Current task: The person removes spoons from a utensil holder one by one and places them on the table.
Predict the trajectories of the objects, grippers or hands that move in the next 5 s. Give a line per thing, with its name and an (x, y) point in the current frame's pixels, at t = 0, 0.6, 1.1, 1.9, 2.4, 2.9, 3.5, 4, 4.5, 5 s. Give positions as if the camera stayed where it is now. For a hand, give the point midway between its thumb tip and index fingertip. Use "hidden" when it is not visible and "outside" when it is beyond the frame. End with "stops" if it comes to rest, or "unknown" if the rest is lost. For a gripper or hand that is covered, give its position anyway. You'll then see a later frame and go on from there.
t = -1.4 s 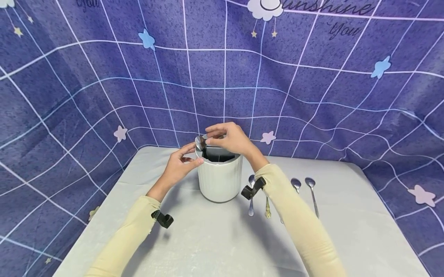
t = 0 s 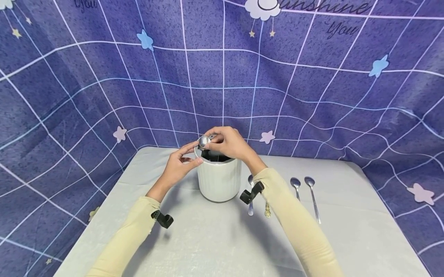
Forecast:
spoon with pale yellow handle: (205, 146) (213, 143) (215, 133) (226, 120) (244, 121) (257, 132) (275, 147) (291, 157) (306, 166) (318, 178)
right hand: (200, 142) (208, 130) (211, 116) (224, 99) (241, 98) (255, 110) (273, 125) (289, 135) (304, 143) (315, 154)

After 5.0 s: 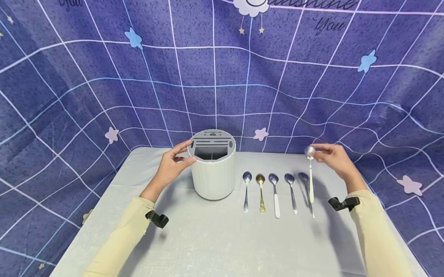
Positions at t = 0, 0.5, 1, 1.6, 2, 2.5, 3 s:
spoon with pale yellow handle: (311, 173) (322, 182) (324, 188) (323, 192) (322, 193) stops
right hand: (308, 150) (317, 159) (317, 165) (316, 169) (316, 171) (315, 175) (321, 177)

